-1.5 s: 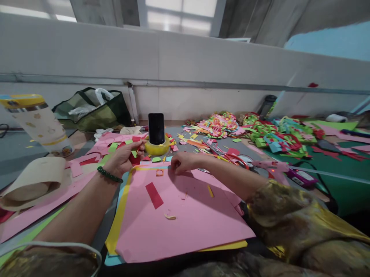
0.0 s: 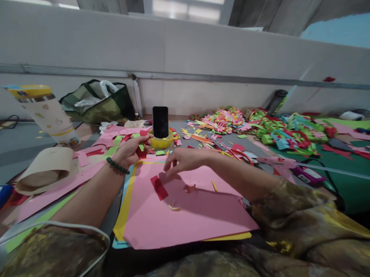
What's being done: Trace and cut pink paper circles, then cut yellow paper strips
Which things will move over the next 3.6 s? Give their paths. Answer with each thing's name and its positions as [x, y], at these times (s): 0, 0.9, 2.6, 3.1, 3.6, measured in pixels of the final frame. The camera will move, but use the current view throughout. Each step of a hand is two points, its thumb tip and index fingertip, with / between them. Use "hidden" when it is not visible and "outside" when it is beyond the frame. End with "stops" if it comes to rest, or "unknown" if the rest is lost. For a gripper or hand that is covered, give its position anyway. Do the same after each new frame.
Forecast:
bunch of colored paper cutouts: [142, 150] hidden [132, 176] [131, 177] [128, 181]
red paper rectangle: [159, 187] [165, 150] hidden hidden hidden
stack of paper sheets with pink top: [184, 204] [184, 204] [193, 194] stops
right hand: [171, 181]/[167, 176] [177, 154]/[173, 139] [221, 188]/[230, 184] [230, 174]/[240, 182] [225, 175]/[232, 182]

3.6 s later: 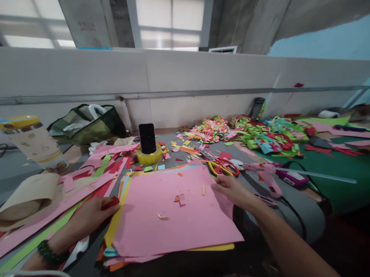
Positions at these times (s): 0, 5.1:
bunch of colored paper cutouts: [111, 202] [108, 236]
stack of paper sheets with pink top: [172, 209] [77, 206]
left hand: [124, 204]/[108, 215] [128, 221]/[131, 224]
right hand: [209, 185]/[217, 192] [164, 169]/[165, 171]

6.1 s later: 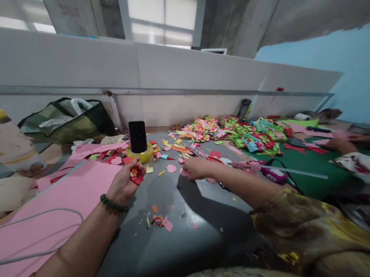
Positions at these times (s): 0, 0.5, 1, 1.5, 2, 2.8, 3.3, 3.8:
bunch of colored paper cutouts: [136, 175] [141, 177] [140, 176] [139, 177] [139, 177] [144, 178] [147, 178] [153, 179]
pink paper circle: [185, 172] [179, 158] [175, 163] [148, 159] [148, 160] [153, 164] [156, 167] [163, 173]
pink paper circle: [171, 168] [171, 168] [176, 165] [148, 160] [148, 161] hidden hidden hidden
pink paper circle: [211, 180] [211, 180] [211, 180] [211, 180] [211, 180] [212, 179] [213, 178] [195, 171]
left hand: [137, 162]/[138, 159] [144, 165]/[145, 161] [142, 162]/[144, 160] [149, 161]/[144, 163] [147, 163]/[143, 165] unknown
right hand: [190, 176]/[188, 175] [180, 160]/[178, 161] [178, 166]/[172, 160] [157, 157]/[156, 156] [182, 159]/[181, 157] [159, 173]/[150, 168] [211, 175]/[214, 171] [197, 173]/[200, 169]

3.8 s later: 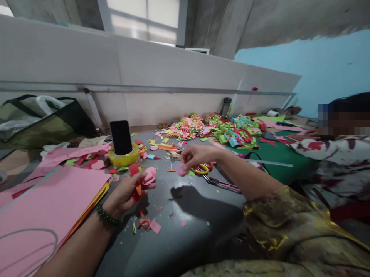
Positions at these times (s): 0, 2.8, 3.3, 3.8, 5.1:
bunch of colored paper cutouts: [139, 181] hidden [119, 168] [124, 170] hidden
beige wiping cloth: [92, 142] [67, 115] [144, 144] [190, 170] [181, 171]
right hand: [184, 171]/[187, 167] [75, 114]/[80, 110] [140, 143]/[135, 139] [193, 166]/[182, 155] [185, 175]/[182, 176]

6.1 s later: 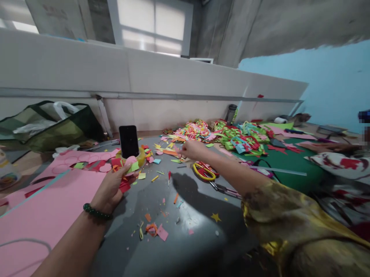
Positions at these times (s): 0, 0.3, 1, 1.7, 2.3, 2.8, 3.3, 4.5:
bunch of colored paper cutouts: hidden [126, 170] [122, 166] [116, 163] [109, 161] [106, 160] [112, 164] [124, 170]
beige wiping cloth: [183, 155] [172, 150] [159, 171] [148, 164] [141, 187] [159, 207] [136, 210] [259, 245]
clump of pink and orange paper scraps: [154, 230] [154, 230] [154, 230] [154, 230] [154, 230] [157, 228] [165, 233] outside
yellow paper star: [216, 218] [216, 218] [216, 218] [216, 218] [216, 218] [216, 218] hidden [286, 269]
pale yellow paper square: [142, 175] [142, 175] [142, 175] [142, 175] [139, 196] [164, 219] [176, 229] hidden
right hand: [178, 153]/[184, 157] [176, 146]/[171, 146] [174, 172]/[159, 171] [157, 169]/[147, 168] [148, 182]/[139, 185] [158, 190]/[149, 204] [152, 206]/[140, 215] [266, 233]/[254, 243]

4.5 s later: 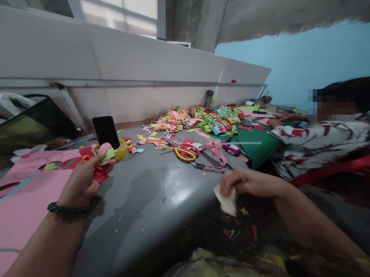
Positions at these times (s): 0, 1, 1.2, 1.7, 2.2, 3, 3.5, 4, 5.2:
bunch of colored paper cutouts: [103, 160] [104, 161] [99, 158] [97, 157] [93, 155] [85, 153] [96, 155] [98, 153] [98, 153]
beige wiping cloth: [227, 199] [177, 172] [170, 168] [150, 153] [143, 147] [143, 198] [158, 149] [153, 150] [144, 118]
light blue paper square: [140, 151] [140, 151] [140, 151] [140, 151] [140, 151] [140, 151] [140, 151] [134, 143] [116, 162]
left hand: [105, 155]/[108, 152] [107, 152]/[107, 152] [103, 151]/[103, 150] [100, 149]/[99, 148] [99, 147]/[95, 148] [87, 145]/[85, 146] [101, 146]/[100, 147] [105, 145]/[102, 148] [103, 141]/[104, 150]

